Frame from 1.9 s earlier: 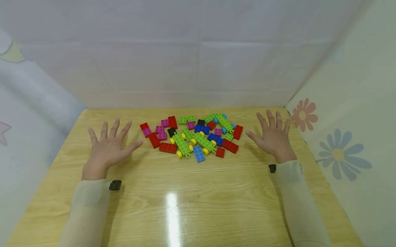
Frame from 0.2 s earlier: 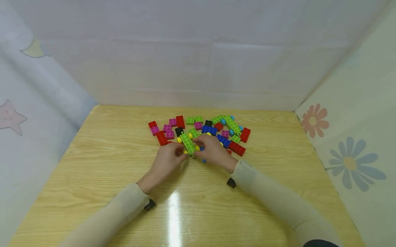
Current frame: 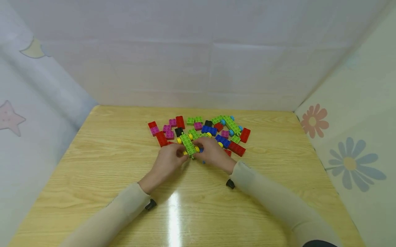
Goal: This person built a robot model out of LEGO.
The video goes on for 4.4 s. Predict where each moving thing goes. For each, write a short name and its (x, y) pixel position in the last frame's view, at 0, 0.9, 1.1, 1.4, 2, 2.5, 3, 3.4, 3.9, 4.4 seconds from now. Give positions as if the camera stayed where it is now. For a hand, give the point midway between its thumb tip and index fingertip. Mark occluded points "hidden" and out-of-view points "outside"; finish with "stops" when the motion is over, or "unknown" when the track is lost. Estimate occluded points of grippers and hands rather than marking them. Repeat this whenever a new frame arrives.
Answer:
green LEGO car base with yellow wheels: (188, 145) (187, 146) (188, 145) (187, 149) (185, 168) stops
left hand: (183, 154) (182, 155) (181, 152) (180, 156) (177, 175) stops
right hand: (187, 149) (185, 150) (184, 149) (183, 155) (182, 174) (182, 176) (183, 174) (183, 174) (183, 174) (188, 170)

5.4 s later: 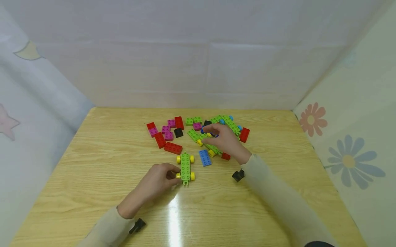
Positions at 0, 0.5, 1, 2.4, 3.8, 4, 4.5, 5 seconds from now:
pink square LEGO brick: (197, 126) (197, 126) (197, 126) (196, 127) (189, 126) (189, 132) (186, 146) (185, 156)
right hand: (197, 135) (191, 124) (191, 124) (190, 128) (183, 127) (182, 133) (179, 148) (178, 157)

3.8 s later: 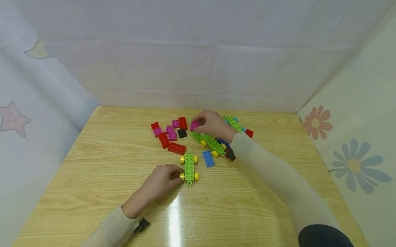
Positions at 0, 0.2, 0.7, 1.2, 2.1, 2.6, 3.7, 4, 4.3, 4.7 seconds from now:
pink square LEGO brick: (194, 126) (193, 132) (190, 147) (189, 156) (189, 160) stops
right hand: (187, 127) (186, 134) (183, 148) (182, 157) (182, 161) stops

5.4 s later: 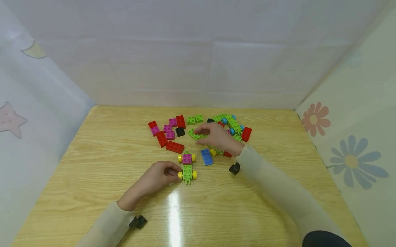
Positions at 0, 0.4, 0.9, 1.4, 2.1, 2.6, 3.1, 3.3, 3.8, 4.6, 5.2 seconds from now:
green rectangular LEGO brick: (194, 134) (194, 134) (194, 134) (194, 134) (195, 135) (194, 134) (194, 134) (194, 134) (194, 132) (194, 142) (190, 152)
right hand: (189, 138) (189, 132) (189, 129) (188, 129) (192, 133) (188, 134) (188, 134) (187, 134) (187, 133) (187, 143) (184, 151)

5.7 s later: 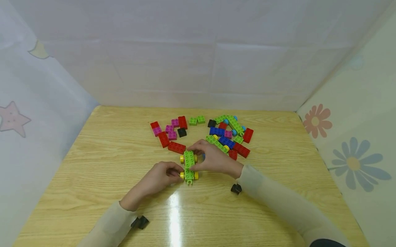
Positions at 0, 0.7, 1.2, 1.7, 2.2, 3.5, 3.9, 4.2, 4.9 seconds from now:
right hand: (182, 160) (182, 162) (182, 163) (182, 163) (182, 162) (183, 165) (183, 164) (185, 162) (198, 156)

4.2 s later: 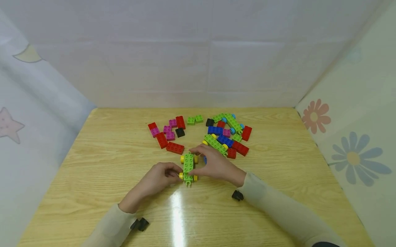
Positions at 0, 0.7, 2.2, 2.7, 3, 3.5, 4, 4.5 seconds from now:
right hand: (183, 162) (196, 156) (227, 153) (229, 153) (229, 152) (226, 153) stops

